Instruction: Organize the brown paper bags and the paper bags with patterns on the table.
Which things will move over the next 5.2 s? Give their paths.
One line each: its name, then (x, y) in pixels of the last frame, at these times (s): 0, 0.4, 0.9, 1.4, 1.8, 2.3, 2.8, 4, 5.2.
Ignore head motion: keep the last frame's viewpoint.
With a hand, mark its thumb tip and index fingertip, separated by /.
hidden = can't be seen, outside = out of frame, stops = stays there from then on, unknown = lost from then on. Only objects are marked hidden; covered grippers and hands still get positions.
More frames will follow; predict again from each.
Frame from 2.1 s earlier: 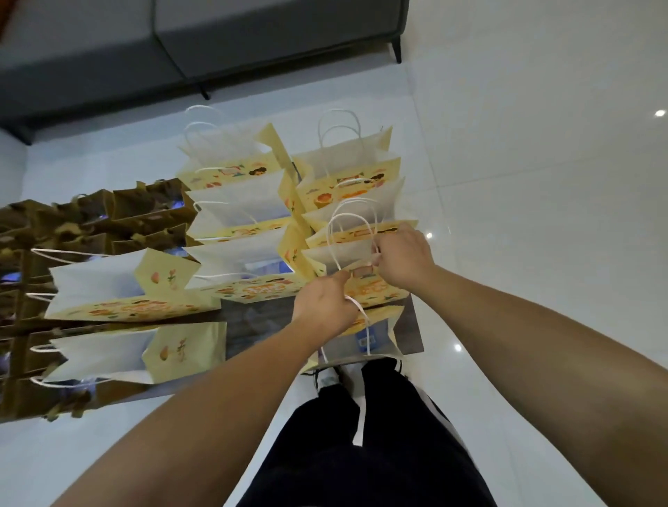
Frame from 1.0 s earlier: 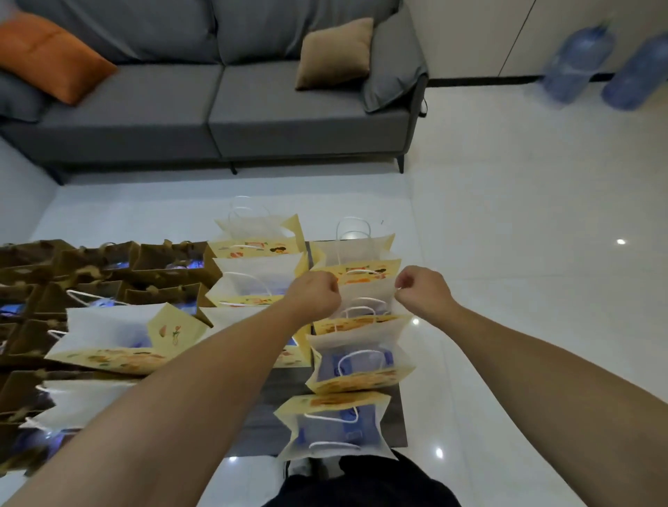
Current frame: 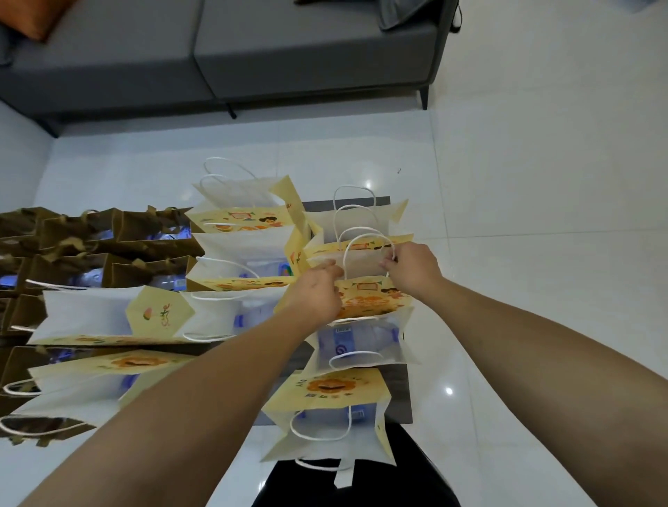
yellow patterned paper bag: (355, 230) (355, 230) (354, 233) (351, 240) (346, 235) (343, 238) (332, 242) (273, 250) (237, 245)
yellow patterned paper bag: (361, 272) (363, 281) (362, 291) stops
yellow patterned paper bag: (248, 259) (248, 259) (248, 259) (248, 259) (248, 259) (259, 257) (217, 249) outside (16, 163)
left hand: (332, 289)/(344, 271) (322, 284)/(334, 279) (331, 262)/(334, 248) (338, 259)/(333, 236) (309, 254)/(316, 239) (225, 255)/(228, 226) (175, 173)/(198, 165) outside outside
right hand: (383, 255)/(388, 267) (379, 284)/(376, 277) (382, 237)/(379, 222) (368, 222)/(386, 196) (359, 195)/(365, 203) (346, 201)/(354, 214) (343, 207)/(345, 214) (222, 182)/(226, 191) (201, 155)/(185, 143)

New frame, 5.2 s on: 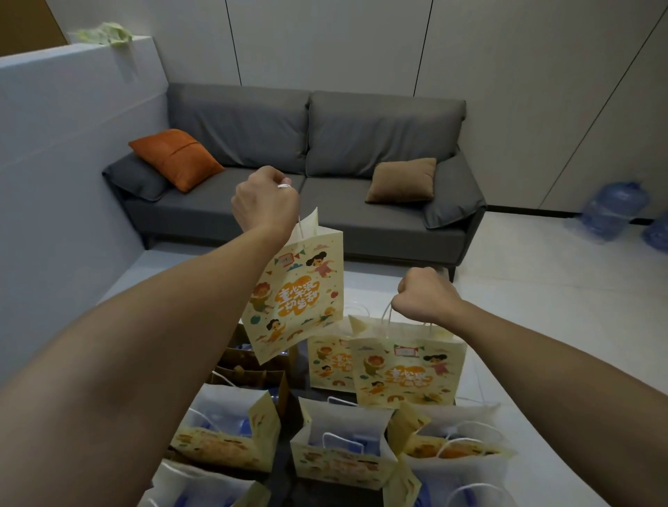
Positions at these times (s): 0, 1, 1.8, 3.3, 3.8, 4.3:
yellow patterned paper bag: (407, 366) (326, 384) (331, 372) stops
yellow patterned paper bag: (451, 433) (451, 433) (451, 433) (451, 433) (452, 441) (474, 419)
yellow patterned paper bag: (295, 290) (267, 288) (337, 255) (449, 366) (443, 369) (429, 365)
left hand: (280, 178)/(280, 176) (255, 196)/(259, 195) (352, 94)/(358, 96) (454, 336)/(458, 334) (434, 346)/(431, 327) (446, 348)/(457, 332)
right hand: (410, 305)/(417, 300) (333, 355)/(339, 357) (373, 230)/(380, 214) (476, 395)/(477, 380) (456, 412)/(468, 424) (513, 388)/(520, 385)

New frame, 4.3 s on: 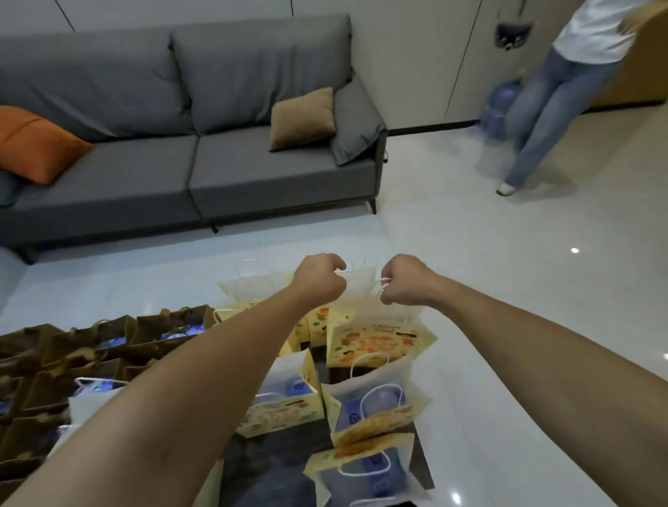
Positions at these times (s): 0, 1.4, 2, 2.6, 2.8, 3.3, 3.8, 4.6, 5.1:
yellow patterned paper bag: (376, 335) (368, 343) (375, 360) stops
yellow patterned paper bag: (374, 401) (374, 401) (375, 410) (392, 387) (407, 380) (388, 373) (366, 399) (355, 407) (356, 405)
yellow patterned paper bag: (282, 397) (282, 397) (282, 397) (282, 397) (282, 397) (282, 397) (280, 395) (253, 397) (260, 440)
left hand: (332, 280)/(343, 261) (347, 324)/(347, 312) (340, 346)/(346, 335) (367, 325)/(374, 326) (369, 317)/(375, 320) (296, 308)/(312, 299) (260, 398)/(255, 356) (237, 353)/(248, 351) (226, 407)/(241, 394)
right hand: (393, 299)/(396, 295) (384, 332)/(391, 331) (359, 397)/(362, 348) (379, 344)/(379, 345) (389, 325)/(390, 332) (358, 314)/(355, 318) (333, 369)/(334, 372) (332, 384)/(337, 383) (343, 384)/(344, 384)

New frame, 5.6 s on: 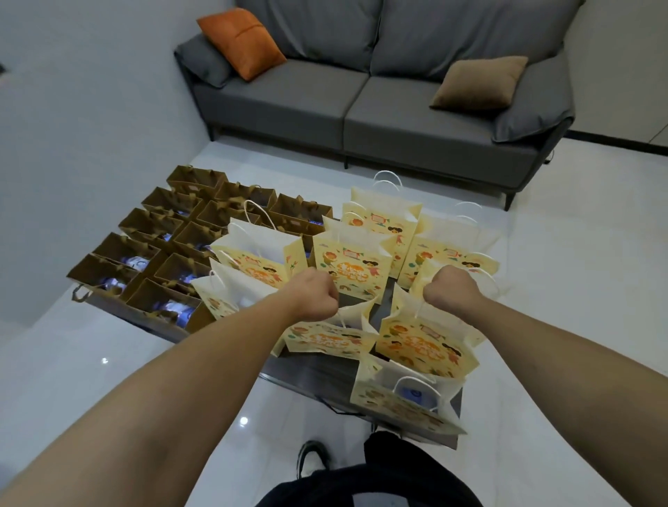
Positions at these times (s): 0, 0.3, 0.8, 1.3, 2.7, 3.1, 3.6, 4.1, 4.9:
yellow patterned paper bag: (428, 337) (421, 331) (419, 313) (408, 283) (331, 258) (339, 272) (332, 289) (341, 287) (338, 282)
left hand: (331, 302)/(337, 304) (324, 301)/(324, 304) (331, 304)/(333, 303) (322, 307)/(326, 296) (297, 242)/(294, 236) (307, 262)/(308, 262) (315, 285)/(314, 280) (334, 278)/(327, 254) (342, 237)/(344, 251)
right hand: (439, 296)/(443, 294) (435, 288)/(438, 285) (432, 246)/(434, 249) (410, 168)/(419, 169) (327, 166)/(328, 162) (334, 232)/(334, 234) (329, 264)/(327, 263) (333, 253)/(332, 253) (356, 316)/(355, 307)

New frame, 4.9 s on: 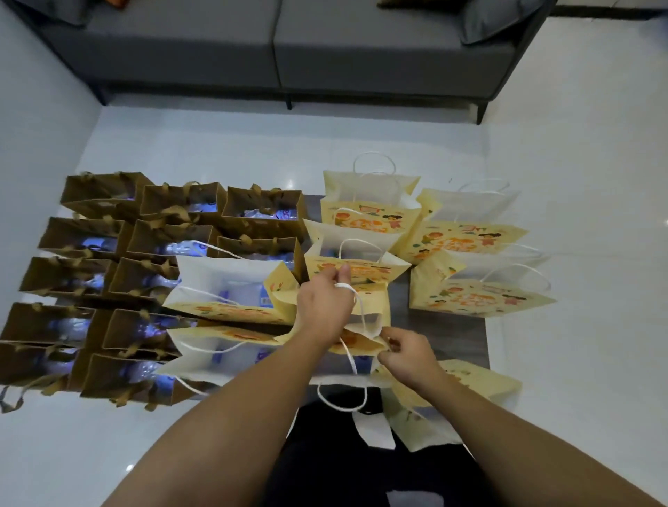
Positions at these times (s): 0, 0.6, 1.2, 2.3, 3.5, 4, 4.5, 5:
yellow patterned paper bag: (350, 317) (352, 318) (358, 304) (378, 300) (344, 301) (349, 306) (355, 298) (363, 305)
yellow patterned paper bag: (344, 368) (344, 368) (344, 368) (346, 354) stops
left hand: (342, 261)/(345, 273) (346, 265)/(350, 283) (352, 248)/(355, 267) (394, 253)/(389, 275) (322, 280)/(301, 267) (304, 287)/(307, 279) (317, 267)/(317, 252) (328, 312)/(311, 302)
right hand: (382, 354)/(375, 336) (405, 348)/(389, 336) (400, 330)/(396, 326) (385, 359)/(388, 381) (376, 291)/(393, 268) (401, 293)/(394, 300) (404, 284)/(409, 279) (434, 324)/(430, 323)

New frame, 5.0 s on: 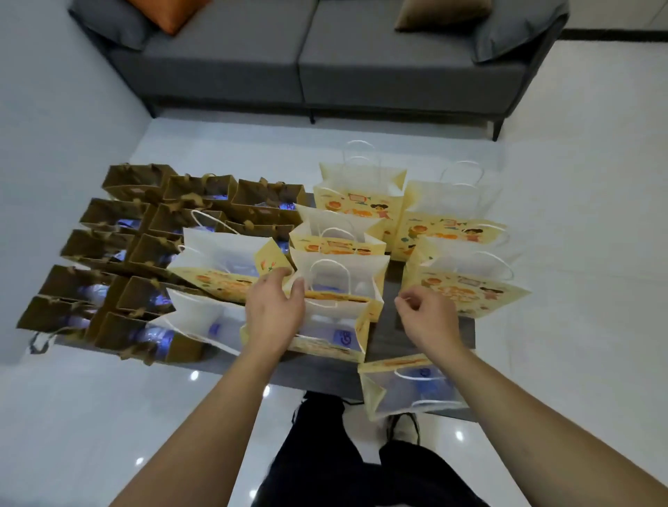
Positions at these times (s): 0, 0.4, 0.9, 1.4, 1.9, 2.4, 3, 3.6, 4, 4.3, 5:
yellow patterned paper bag: (461, 280) (461, 280) (461, 280) (461, 280) (452, 278) (447, 291) (492, 327) (511, 315) (520, 291) (546, 247) (325, 297)
yellow patterned paper bag: (412, 387) (412, 387) (400, 393) (399, 390) (423, 390) stops
yellow patterned paper bag: (329, 327) (329, 327) (323, 334) (324, 337) (341, 344) (371, 349) (424, 356) (453, 345) (432, 339) stops
left hand: (298, 274)/(286, 267) (306, 338)/(303, 305) (303, 300)/(307, 298) (316, 312)/(323, 306) (381, 338)/(383, 330) (425, 351)/(435, 351) (472, 323)/(491, 332) (488, 312)/(498, 313) (526, 296)/(503, 242) (554, 237)/(555, 140) (212, 325)/(195, 327)
right hand: (398, 296)/(396, 297) (379, 346)/(384, 337) (373, 395)/(398, 373) (421, 416)/(411, 401) (482, 316)/(510, 280) (491, 286)/(496, 288) (553, 285)/(546, 285) (598, 280)/(587, 280) (655, 236)/(632, 234) outside (224, 244)/(215, 251)

